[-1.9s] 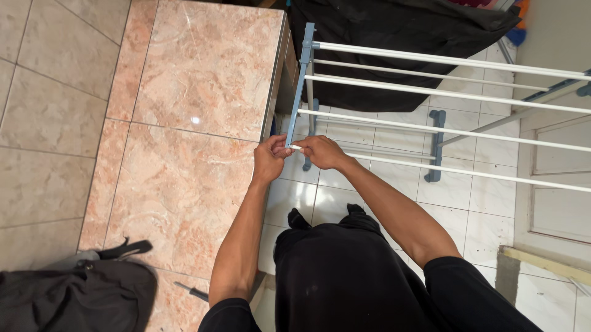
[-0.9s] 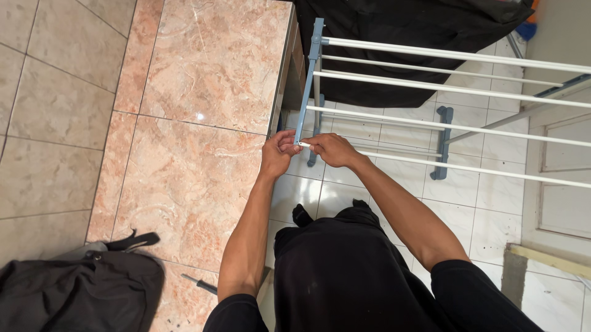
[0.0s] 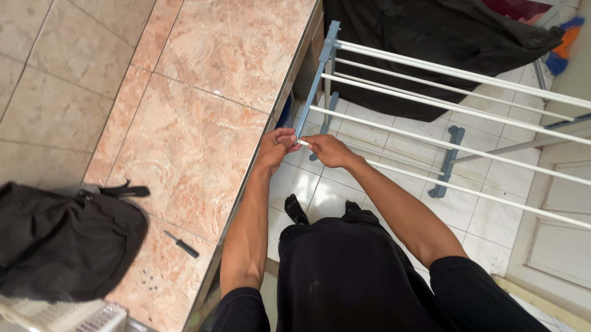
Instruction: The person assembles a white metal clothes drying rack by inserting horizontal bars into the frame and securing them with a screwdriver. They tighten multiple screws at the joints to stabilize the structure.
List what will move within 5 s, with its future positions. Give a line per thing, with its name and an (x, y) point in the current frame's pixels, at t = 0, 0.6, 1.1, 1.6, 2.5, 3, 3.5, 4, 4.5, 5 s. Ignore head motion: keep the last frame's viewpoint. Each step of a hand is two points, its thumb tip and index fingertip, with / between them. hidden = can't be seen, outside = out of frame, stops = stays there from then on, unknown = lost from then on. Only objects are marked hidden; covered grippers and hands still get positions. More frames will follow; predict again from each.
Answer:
white and blue clothes drying rack: (448, 124) (450, 127) (454, 126) (455, 126) (458, 131) (453, 130) (457, 134) (436, 118) (414, 108) (399, 98)
left hand: (294, 136)/(295, 131) (298, 140)/(298, 136) (297, 141)/(298, 138) (296, 143)/(299, 142) (296, 146)/(298, 143) (295, 147)/(297, 143) (293, 145)/(294, 141) (273, 122)/(275, 119) (261, 88)/(271, 101) (249, 77)/(271, 101)
right hand: (311, 146)/(303, 140) (311, 149)/(304, 142) (312, 151)/(305, 145) (315, 155)/(304, 148) (316, 155)/(306, 148) (317, 155)/(303, 147) (313, 152)/(301, 145) (291, 131)/(277, 122) (276, 114)/(278, 128) (267, 119)/(275, 127)

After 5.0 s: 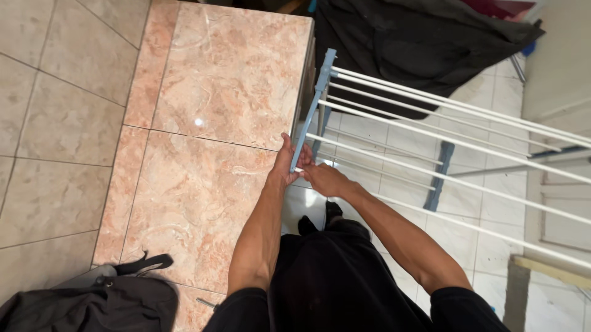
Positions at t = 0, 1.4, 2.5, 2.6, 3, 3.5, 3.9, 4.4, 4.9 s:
white and blue clothes drying rack: (443, 149) (444, 146) (446, 142) (443, 142) (444, 141) (449, 146) (452, 151) (454, 157) (466, 184)
left hand: (281, 133)/(306, 156) (291, 134)/(305, 161) (291, 134)/(309, 158) (290, 136)/(309, 159) (294, 136)/(310, 158) (300, 133)/(312, 152) (291, 136)/(311, 158) (295, 151)/(314, 172) (291, 188)/(319, 204)
right hand: (303, 175)/(310, 181) (309, 176)/(321, 183) (308, 173)/(321, 184) (309, 173)/(322, 185) (309, 178)/(324, 179) (312, 172)/(321, 188) (312, 181)/(320, 179) (315, 191)/(332, 201) (329, 225)/(341, 229)

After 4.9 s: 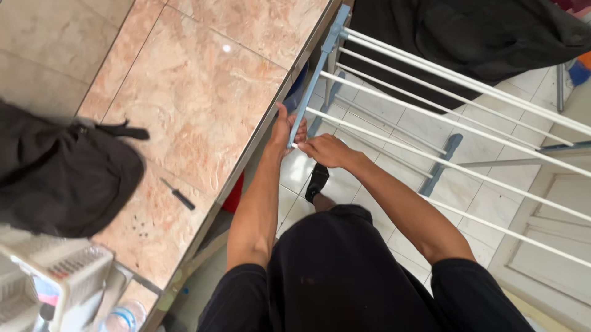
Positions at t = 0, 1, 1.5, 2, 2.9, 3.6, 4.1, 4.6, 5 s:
white and blue clothes drying rack: (445, 134) (468, 152) (469, 137) (469, 139) (459, 139) (481, 132) (462, 124) stops
left hand: (275, 102)/(298, 127) (308, 146)/(298, 145) (380, 131)/(373, 102) (382, 134)/(371, 108) (340, 134)/(327, 122) (313, 136)/(297, 118) (313, 133)/(306, 112) (310, 140)/(306, 117) (308, 140)/(303, 118)
right hand: (302, 147)/(313, 157) (427, 151)/(443, 133) (489, 126)/(512, 99) (476, 144)/(491, 121) (545, 166)/(561, 155) (382, 104)/(367, 98) (330, 61)/(320, 44) (328, 63)/(320, 45) (328, 67)/(320, 44)

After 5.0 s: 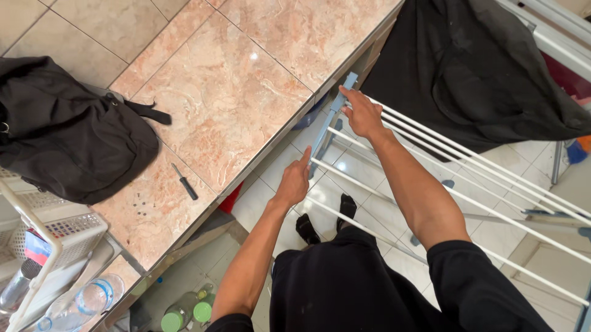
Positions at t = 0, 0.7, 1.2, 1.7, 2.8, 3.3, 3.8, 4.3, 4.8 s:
white and blue clothes drying rack: (448, 194) (446, 192) (445, 194) (465, 216) (471, 224) (475, 220) (492, 214) (459, 187) (454, 179)
left hand: (308, 167)/(309, 147) (307, 162)/(309, 143) (310, 158)/(310, 139) (339, 162)/(335, 134) (569, 253)/(589, 239) (565, 248)/(569, 222) (438, 237)/(421, 214) (290, 199)/(278, 187) (294, 179)/(295, 170)
right hand: (343, 109)/(342, 87) (343, 113)/(340, 91) (343, 116)/(341, 89) (386, 152)/(388, 138) outside/(578, 282) outside outside (374, 198)/(370, 193) (304, 179)/(304, 183)

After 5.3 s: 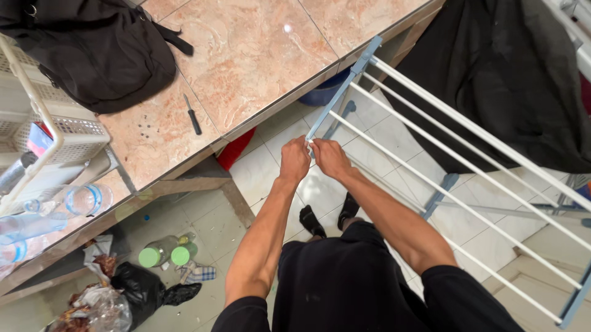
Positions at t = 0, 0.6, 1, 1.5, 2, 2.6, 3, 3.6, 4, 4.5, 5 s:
white and blue clothes drying rack: (457, 175) (442, 174) (438, 180) (444, 177) (441, 180) (441, 185) (426, 189) (414, 181) (405, 189) (365, 171) (345, 161)
left hand: (305, 144)/(307, 138) (311, 105)/(314, 98) (309, 110)/(311, 105) (329, 87)/(329, 78) (333, 85)/(336, 82) (334, 82)/(338, 75) (323, 92)/(332, 82) (305, 128)/(309, 117) (299, 170)/(303, 155) (452, 205)/(454, 179) (530, 243)/(550, 226)
right hand: (313, 145)/(313, 148) (324, 113)/(324, 102) (323, 113)/(323, 119) (354, 84)/(354, 80) (348, 89)/(342, 88) (349, 93)/(347, 82) (429, 134)/(446, 121) (428, 150)/(433, 135) (453, 195)/(464, 174) (530, 254)/(537, 244) (533, 262)/(544, 251)

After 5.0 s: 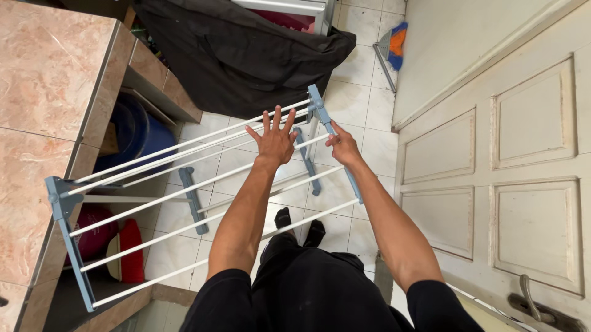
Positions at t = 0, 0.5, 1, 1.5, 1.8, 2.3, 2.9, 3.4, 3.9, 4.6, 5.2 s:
white and blue clothes drying rack: (208, 184) (209, 176) (215, 168) (212, 169) (216, 174) (225, 161) (231, 158) (252, 129) stops
left hand: (296, 131)/(294, 108) (300, 131)/(295, 106) (284, 155)/(282, 118) (286, 150)/(282, 115) (289, 147)/(282, 114) (284, 156)/(283, 114) (283, 158)/(288, 117) (207, 219)/(195, 203) outside outside outside
right hand: (331, 134)/(332, 118) (332, 141)/(331, 136) (329, 134)/(327, 128) (333, 140)/(333, 141) (338, 144)/(336, 150) (331, 132)/(331, 129) (331, 129)/(340, 122) (231, 193)/(231, 192) (113, 311)/(117, 311) outside outside

